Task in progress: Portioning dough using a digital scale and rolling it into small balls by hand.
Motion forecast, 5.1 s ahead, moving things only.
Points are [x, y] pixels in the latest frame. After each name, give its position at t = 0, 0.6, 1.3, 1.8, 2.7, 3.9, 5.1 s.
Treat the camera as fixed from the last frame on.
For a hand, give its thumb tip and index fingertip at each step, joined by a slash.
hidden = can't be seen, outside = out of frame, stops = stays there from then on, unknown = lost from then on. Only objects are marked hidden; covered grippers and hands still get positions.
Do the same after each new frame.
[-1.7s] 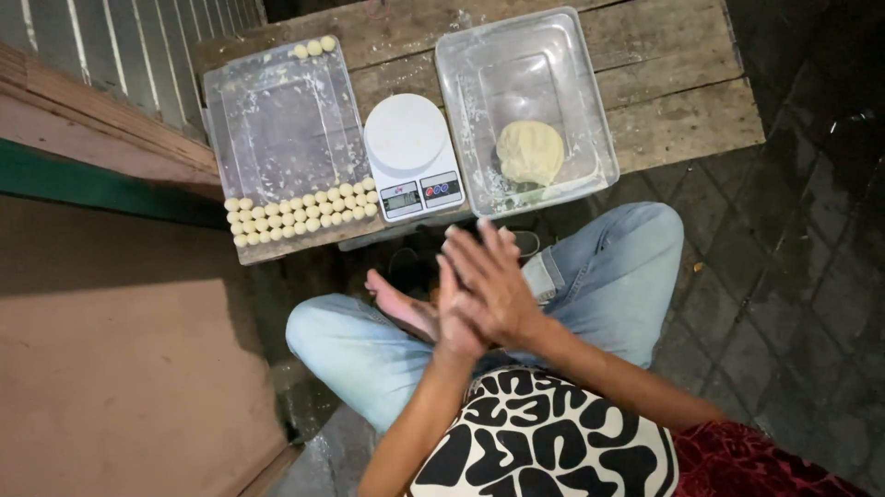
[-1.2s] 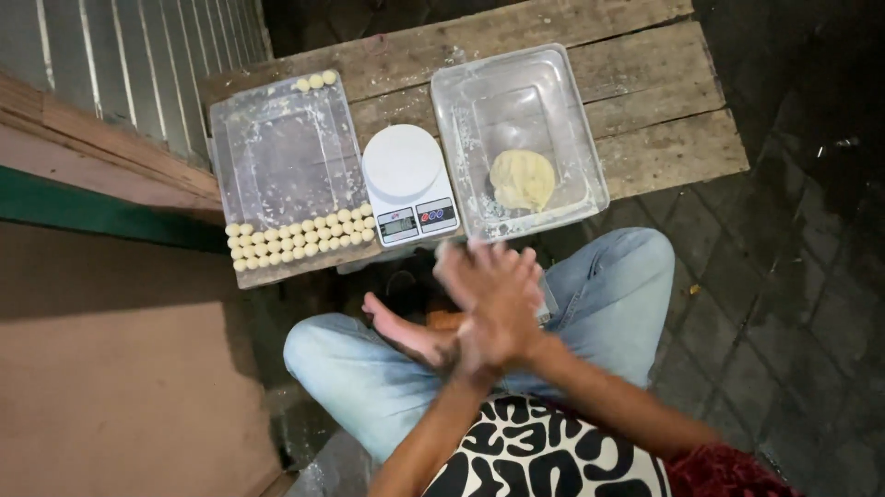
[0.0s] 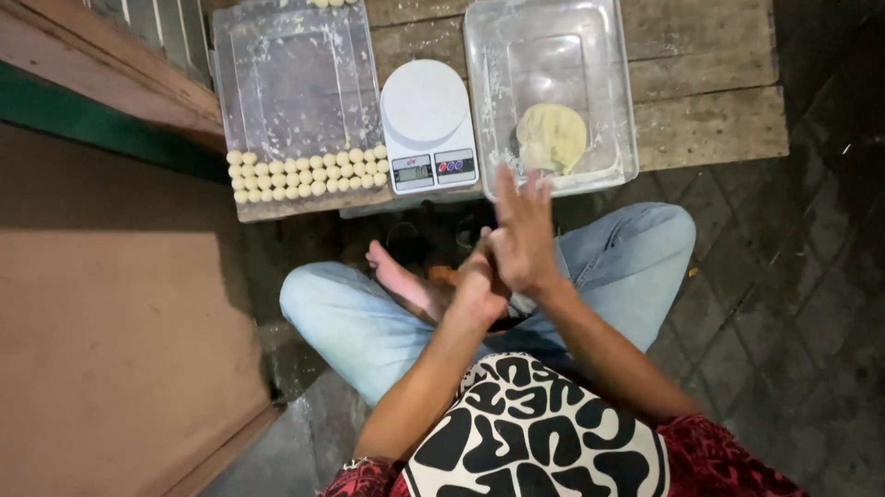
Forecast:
small pale dough ball: hidden [402, 203] hidden hidden [262, 165] stops
left hand: [484, 229]/[502, 229] [397, 203]/[397, 187] [258, 160]/[257, 154] [249, 163]/[261, 155] [233, 187]/[236, 149] [520, 238]/[530, 199] [527, 219]/[536, 194]
right hand: [493, 230]/[494, 178] [513, 254]/[518, 228] [517, 246]/[519, 231] [518, 245]/[520, 233] [520, 246]/[521, 236] [553, 181]/[564, 154] [565, 170]/[578, 161]

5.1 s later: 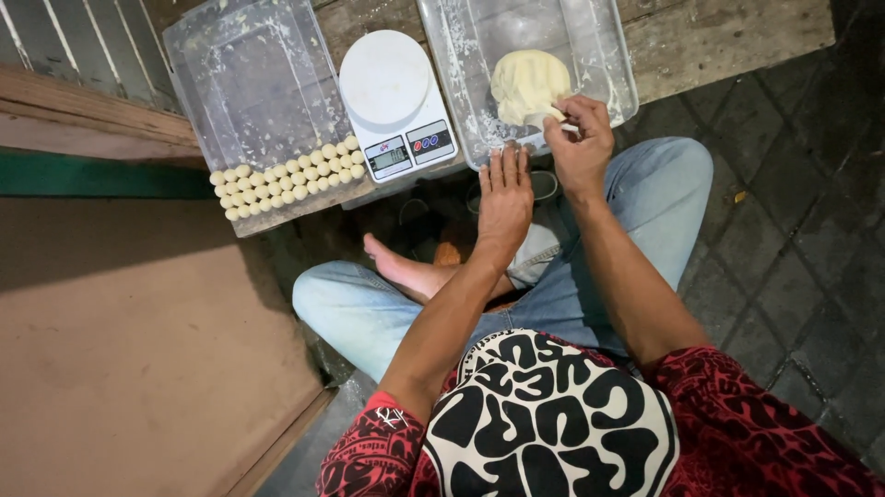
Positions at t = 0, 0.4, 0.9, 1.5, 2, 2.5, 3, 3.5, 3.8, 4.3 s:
small pale dough ball: hidden hidden hidden hidden [538, 161] [528, 167] [450, 150] [409, 112] [384, 90] [384, 90]
left hand: [520, 176]/[524, 147] [521, 179]/[525, 146] [520, 181]/[525, 147] [520, 179]/[525, 148] [523, 180]/[522, 148] [531, 188]/[518, 153] [457, 144]/[456, 131] [389, 93]/[374, 76] [459, 190]/[450, 173] [500, 245]/[497, 228]
right hand: [549, 115]/[561, 102] [544, 112]/[564, 101] [552, 108]/[564, 104] [556, 135]/[559, 113] [535, 169]/[533, 148] [528, 176]/[531, 152] [541, 164]/[534, 146] [534, 169]/[525, 153] [533, 162]/[527, 153] [539, 143]/[554, 131]

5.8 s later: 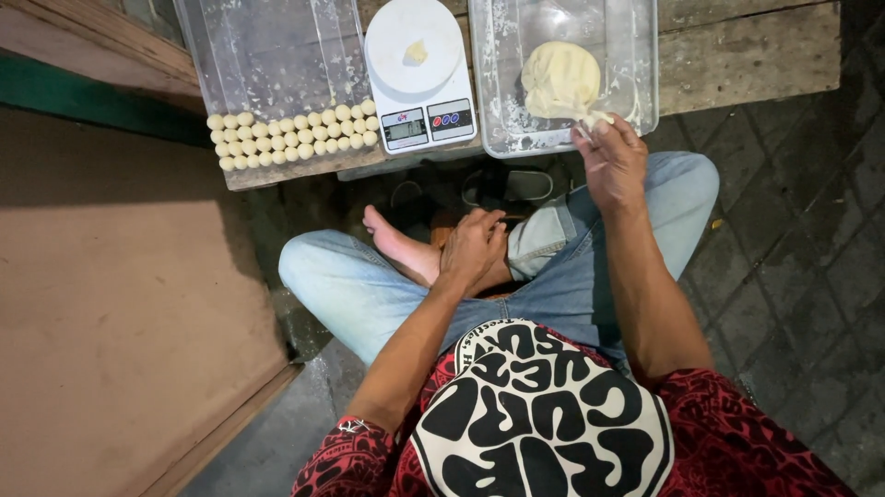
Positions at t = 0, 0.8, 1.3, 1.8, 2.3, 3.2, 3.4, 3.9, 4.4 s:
small pale dough ball: [415, 54] [415, 54] [415, 54] [423, 35] [506, 186] [515, 253] [515, 233] [495, 228] [492, 226]
tiny scrap of dough: [592, 123] [534, 165] [582, 95] hidden hidden hidden hidden hidden hidden
left hand: [504, 228]/[504, 214] [529, 172]/[530, 160] [440, 102]/[430, 84] [427, 50]/[419, 33] [504, 186]/[499, 185] [509, 244]/[511, 246] [502, 228]/[509, 236] [490, 228]/[502, 230] [488, 207]/[508, 204]
right hand: [599, 122]/[606, 113] [529, 168]/[537, 158] [580, 101]/[582, 92] [550, 164]/[550, 151] [510, 196]/[512, 176] [513, 262]/[517, 233] [515, 237]/[523, 220] [505, 238]/[511, 213] [487, 241]/[494, 225]

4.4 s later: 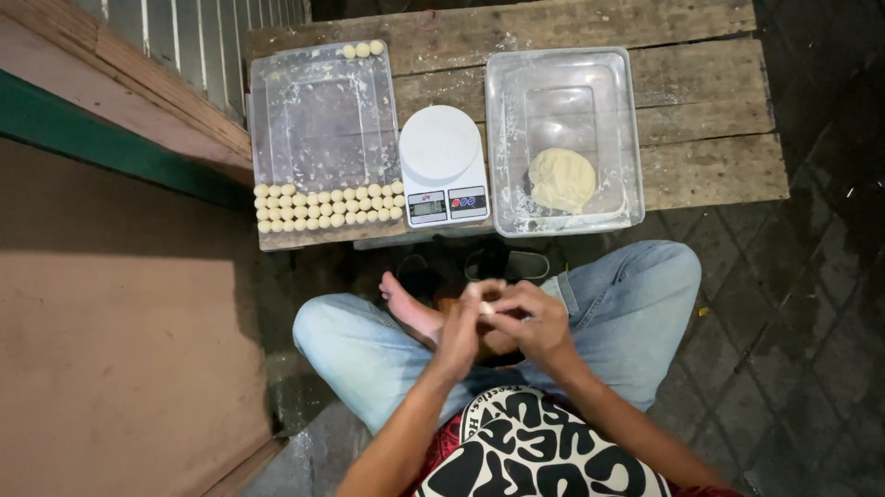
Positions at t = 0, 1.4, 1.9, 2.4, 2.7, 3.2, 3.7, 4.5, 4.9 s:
small pale dough ball: [487, 306] hidden hidden hidden hidden hidden [294, 234] [292, 211] [323, 207]
left hand: [484, 289]/[501, 288] [456, 279]/[418, 273] [475, 307]/[507, 261] [472, 337]/[501, 304] [389, 297]/[488, 240] [487, 260]/[498, 264] [306, 240]/[294, 228] [281, 227]/[282, 199] [287, 233]/[279, 197]
right hand: [482, 320]/[489, 306] [463, 357]/[459, 290] [458, 353]/[434, 282] [470, 319]/[459, 254] [456, 333]/[439, 264] [503, 250]/[509, 194] [614, 266]/[632, 242] [614, 260]/[623, 243] [614, 259]/[622, 240]

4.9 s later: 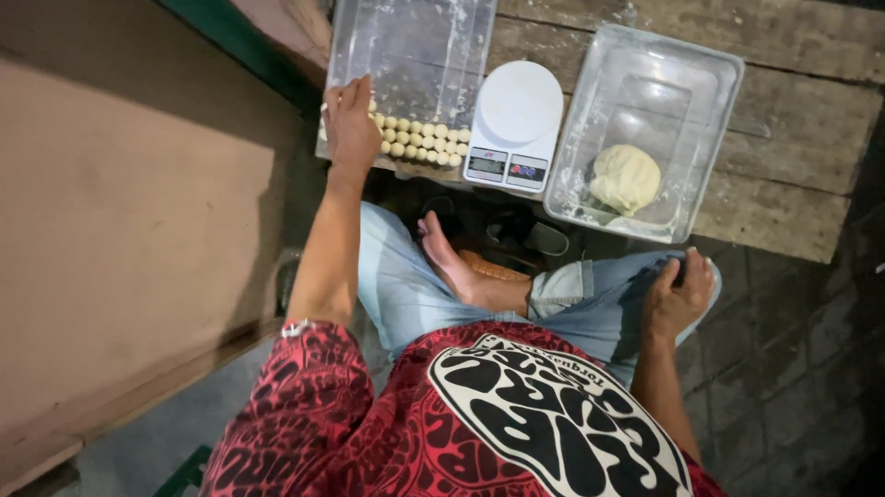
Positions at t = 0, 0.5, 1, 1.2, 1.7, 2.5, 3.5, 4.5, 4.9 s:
small pale dough ball: hidden hidden hidden hidden hidden hidden [668, 220] [550, 114] [549, 112]
left hand: [365, 124]/[371, 84] [571, 239]/[591, 215] [591, 218]/[599, 212] [568, 190]/[580, 185] [591, 219]/[598, 210] [604, 215]/[599, 214] [642, 240]/[645, 201] [550, 126]/[551, 103] [528, 278]/[525, 273]
right hand: [673, 266]/[690, 251] [638, 216]/[680, 203] [652, 212]/[671, 206] [652, 184]/[660, 181] [647, 209]/[667, 199] [649, 218]/[660, 212] [666, 221]/[679, 211] [636, 258]/[639, 251] [609, 247]/[610, 242]

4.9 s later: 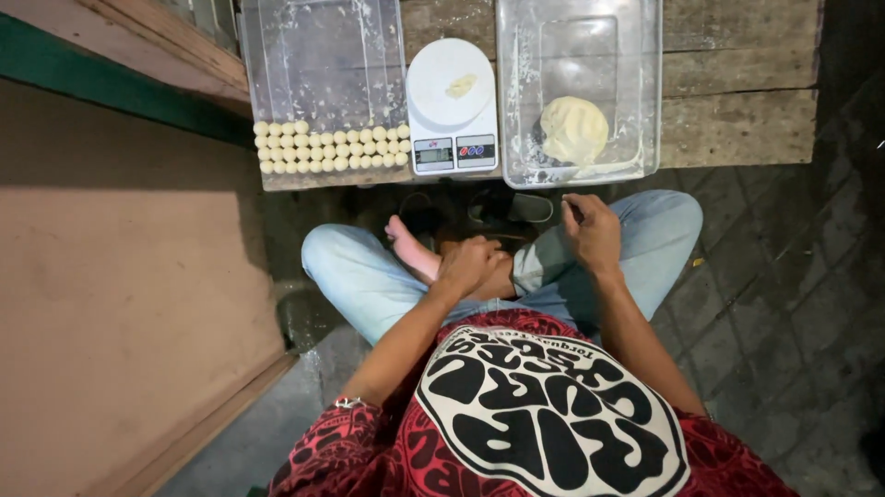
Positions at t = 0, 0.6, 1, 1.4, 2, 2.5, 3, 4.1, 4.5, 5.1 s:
small pale dough ball: [460, 86] [460, 86] [474, 78] [517, 220] hidden hidden hidden hidden hidden [303, 117]
left hand: [500, 255]/[498, 251] [484, 175]/[479, 165] [478, 86]/[472, 79] [523, 227]/[519, 208] [498, 201]/[511, 183] [473, 260]/[492, 185] [490, 191]/[508, 154] [477, 251]/[481, 179] [492, 204]/[497, 193] [312, 121]/[305, 100]
right hand: [565, 204]/[565, 198] [559, 210]/[561, 202] [560, 208]/[562, 199] [526, 217]/[532, 208] [494, 239]/[495, 225] [493, 231]/[492, 182] [473, 222]/[475, 159] [483, 222]/[483, 154] [501, 182]/[514, 122] [595, 195]/[602, 175]

